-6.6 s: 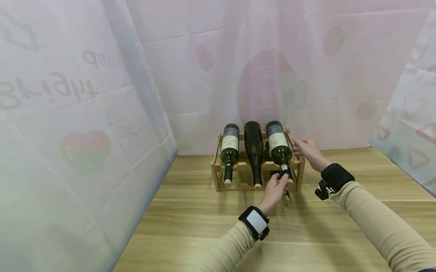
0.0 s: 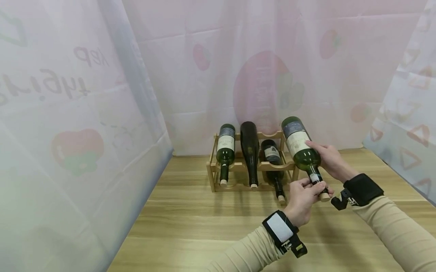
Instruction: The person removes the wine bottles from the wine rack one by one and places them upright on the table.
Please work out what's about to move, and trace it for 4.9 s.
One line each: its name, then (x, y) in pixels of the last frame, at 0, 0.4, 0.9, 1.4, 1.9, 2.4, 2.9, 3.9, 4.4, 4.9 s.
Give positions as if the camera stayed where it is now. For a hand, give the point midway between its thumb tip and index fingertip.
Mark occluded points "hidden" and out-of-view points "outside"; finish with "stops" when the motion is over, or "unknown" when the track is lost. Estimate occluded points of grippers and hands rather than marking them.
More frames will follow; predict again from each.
green wine bottle with white and blue label: (302, 150) (304, 152) (306, 153) (309, 155) (311, 155) (313, 156) (315, 157) (318, 160) (319, 161) (321, 162)
left hand: (320, 180) (322, 182) (325, 183) (327, 184) (329, 186) (333, 187) (334, 189) (339, 191) (341, 192) (343, 194)
right hand: (300, 146) (301, 147) (303, 148) (306, 149) (308, 150) (311, 151) (312, 151) (316, 153) (316, 153) (319, 156)

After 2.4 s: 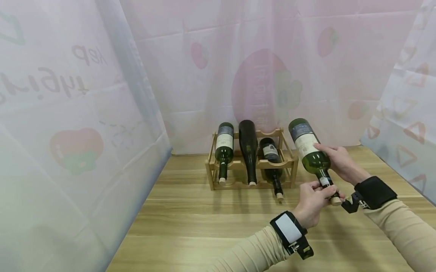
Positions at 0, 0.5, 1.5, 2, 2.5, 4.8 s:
green wine bottle with white and blue label: (311, 153) (312, 155) (316, 157) (317, 159) (319, 159) (327, 163)
left hand: (330, 185) (332, 186) (337, 188) (338, 189) (340, 191) (349, 195)
right hand: (309, 148) (310, 149) (314, 151) (314, 151) (316, 153) (324, 157)

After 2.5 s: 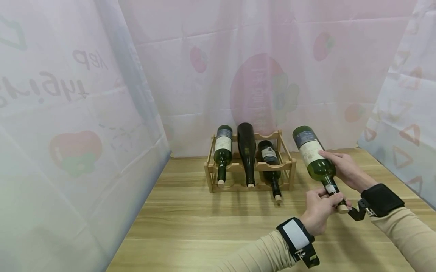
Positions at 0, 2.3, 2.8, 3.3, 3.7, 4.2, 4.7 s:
green wine bottle with white and blue label: (316, 161) (324, 165) (325, 166) (328, 166) (329, 166) (331, 165) (334, 166)
left hand: (337, 192) (346, 196) (347, 196) (349, 197) (351, 197) (354, 197) (357, 198)
right hand: (314, 155) (321, 159) (323, 160) unknown

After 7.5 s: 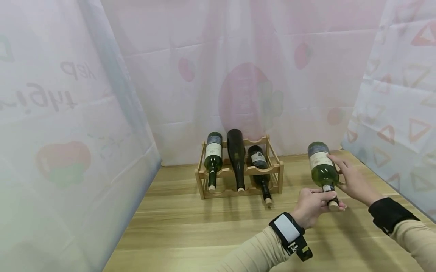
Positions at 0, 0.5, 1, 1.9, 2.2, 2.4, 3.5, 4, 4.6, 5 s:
left hand: (332, 192) (329, 194) (327, 192) (319, 175) (314, 171) (315, 173) (304, 152) (306, 151) (312, 149) (318, 147)
right hand: (326, 168) (318, 164) (320, 165) (323, 166) (324, 166) (324, 168) (317, 174) (318, 174) (321, 174) (324, 174)

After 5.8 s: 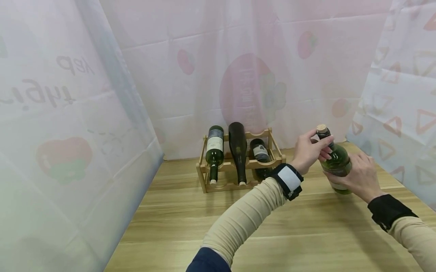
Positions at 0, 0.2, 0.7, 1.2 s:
left hand: (326, 136) (327, 137) (332, 135) (336, 133)

